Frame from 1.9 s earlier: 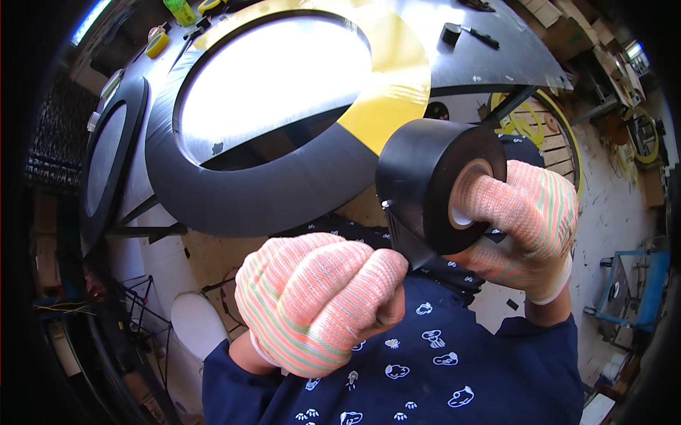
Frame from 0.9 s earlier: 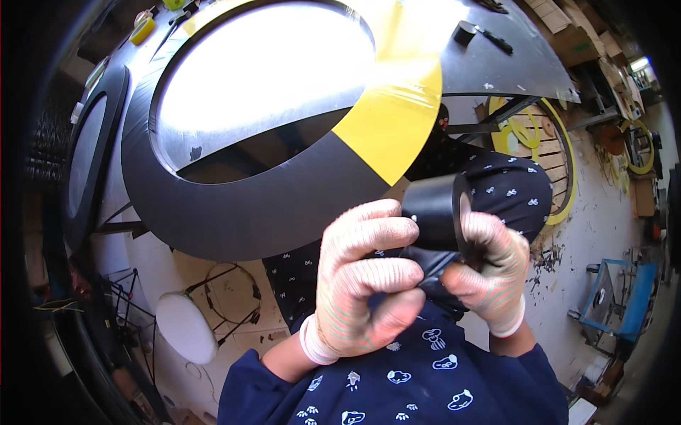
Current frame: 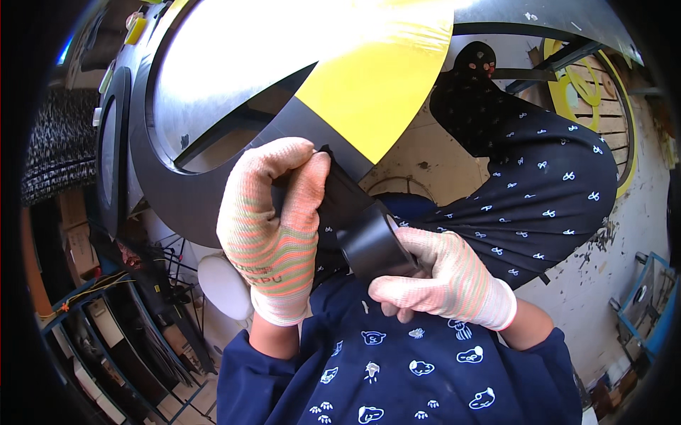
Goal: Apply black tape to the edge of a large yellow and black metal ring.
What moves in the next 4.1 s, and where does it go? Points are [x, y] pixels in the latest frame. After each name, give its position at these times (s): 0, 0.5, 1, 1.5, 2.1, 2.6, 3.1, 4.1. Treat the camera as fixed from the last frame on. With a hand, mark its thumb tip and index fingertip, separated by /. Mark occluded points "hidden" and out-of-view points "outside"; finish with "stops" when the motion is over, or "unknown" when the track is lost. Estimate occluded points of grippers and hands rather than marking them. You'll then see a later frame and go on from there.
black tape roll: [375, 246] [373, 238] [386, 233] [390, 218] [393, 254] [334, 174] [316, 155] [374, 294]
large yellow and black ring: [293, 133] [293, 133] [298, 170] [290, 167] [292, 195] [313, 257] [309, 262] [299, 223]
left hand: [317, 165]/[302, 158] [265, 117]/[240, 94] [301, 123]/[283, 91] [267, 137]/[195, 104] [263, 228]/[294, 226] [262, 285]/[284, 262] [301, 147]/[305, 126] [315, 207]/[267, 168]
right hand: [371, 293]/[373, 242] [370, 281]/[370, 242] [384, 274]/[373, 250] [382, 261]/[373, 240] [392, 286]/[384, 274] [335, 198]/[329, 187] [315, 196]/[305, 186] [364, 323]/[370, 299]

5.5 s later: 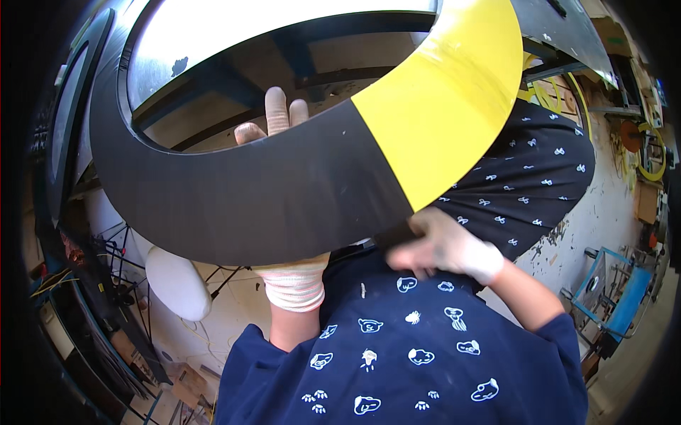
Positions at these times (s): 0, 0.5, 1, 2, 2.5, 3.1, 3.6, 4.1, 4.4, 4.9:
black tape roll: [396, 236] [307, 104] [300, 78] [309, 87] [433, 259] [318, 69] [314, 120] [299, 89] [374, 178] [324, 72]
large yellow and black ring: [309, 191] [299, 220] [284, 210] [292, 214] [322, 189] [303, 204] [275, 228] [263, 203] [276, 187] [300, 190]
left hand: [329, 161]/[301, 105] [312, 186]/[276, 140] [333, 177]/[294, 123] [353, 177]/[318, 123] [342, 161]/[310, 106] [239, 190]/[236, 145] [293, 167]/[294, 122] [276, 180]/[253, 110] [305, 169]/[270, 118] [291, 181]/[272, 125]
right hand: [397, 270]/[389, 242] [430, 202]/[417, 179] [359, 31]/[308, 98] [524, 117]/[412, 111] [428, 280]/[416, 260] [515, 107]/[461, 67] [477, 158]/[451, 137] [399, 86]/[319, 76] [411, 313]/[366, 335] [367, 164]/[348, 136]

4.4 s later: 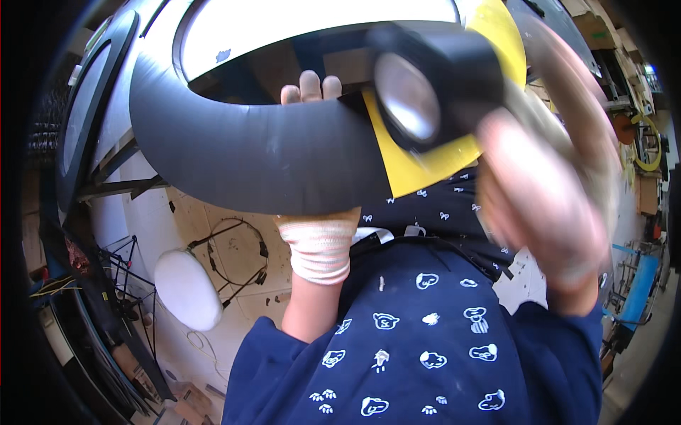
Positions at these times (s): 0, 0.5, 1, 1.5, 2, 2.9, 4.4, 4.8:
black tape roll: [434, 85] [355, 65] [367, 64] [431, 237] [373, 61] hidden [354, 78] [338, 69]
large yellow and black ring: [314, 157] [335, 161] [330, 164] [340, 161] [355, 150] [349, 148] [335, 175] [314, 175]
left hand: [341, 142]/[318, 89] [331, 149]/[313, 102] [359, 143]/[329, 93] [350, 141]/[317, 95] [309, 137]/[343, 94] [289, 128]/[313, 90] [264, 166]/[280, 119] [258, 170]/[290, 119]
right hand: [470, 196]/[430, 235] [395, 141]/[374, 122] [516, 59]/[426, 62] [433, 253]/[418, 239] [479, 118]/[426, 97] [407, 169]/[396, 152] [381, 148]/[365, 134] [420, 38]/[369, 62]

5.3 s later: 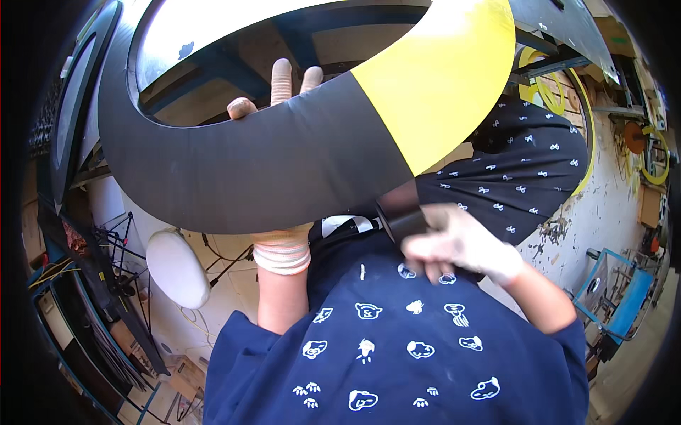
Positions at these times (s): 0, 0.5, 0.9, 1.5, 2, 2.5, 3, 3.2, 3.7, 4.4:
black tape roll: [404, 223] [320, 51] [252, 53] [311, 66] [296, 44] [384, 200] [320, 45] [265, 46] [239, 31] [271, 59]
large yellow and black ring: [309, 165] [292, 170] [231, 177] [269, 161] [270, 167] [295, 164] [290, 170] [245, 160] [236, 154] [268, 163]
left hand: [223, 142]/[246, 93] [217, 161]/[247, 124] [193, 151]/[214, 111] [175, 152]/[203, 104] [229, 154]/[259, 115] [221, 58]/[243, 36] [219, 149]/[231, 130] [194, 137]/[210, 109] [280, 132]/[238, 83] [291, 144]/[239, 103]
right hand: [409, 253]/[404, 241] [430, 157]/[416, 124] [238, 25]/[233, 71] [355, 89]/[321, 74] outside/[362, 33] [377, 208]/[379, 197] [505, 122]/[457, 119] [315, 5]/[306, 44] [262, 37]/[241, 23] [371, 102]/[342, 87]

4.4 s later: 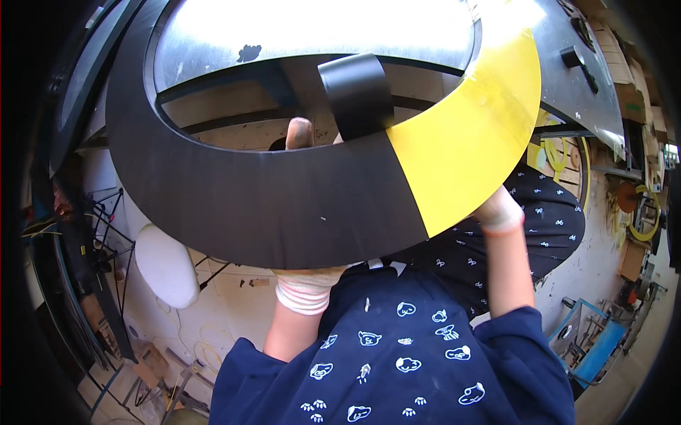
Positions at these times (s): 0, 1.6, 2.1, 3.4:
large yellow and black ring: [330, 207] [308, 218] [315, 202] [347, 198]
left hand: [353, 190]/[314, 135] [380, 197]/[336, 135] [339, 177]/[319, 120] [351, 171]/[340, 116]
right hand: [440, 173]/[406, 140] [477, 122]/[378, 106] [380, 238]/[376, 215] [399, 183]/[396, 159]

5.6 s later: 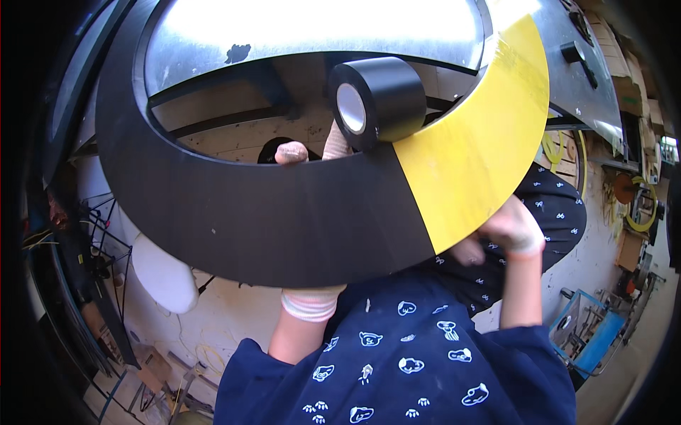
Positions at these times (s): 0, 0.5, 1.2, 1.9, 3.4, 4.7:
black tape roll: [378, 102] [497, 257] [399, 100] [262, 133] [472, 289] [331, 89]
large yellow and black ring: [335, 221] [350, 219] [362, 224] [235, 237] [320, 207] [291, 209]
left hand: [375, 191]/[355, 133] [328, 163]/[352, 92] [283, 184]/[320, 166] [308, 204]/[260, 142] [346, 177]/[316, 114] [218, 174]/[207, 160]
right hand: [511, 226]/[478, 192] [465, 281]/[433, 289] [533, 176]/[491, 149] [291, 92]/[250, 151] [484, 324]/[437, 306] [352, 65]/[315, 90]

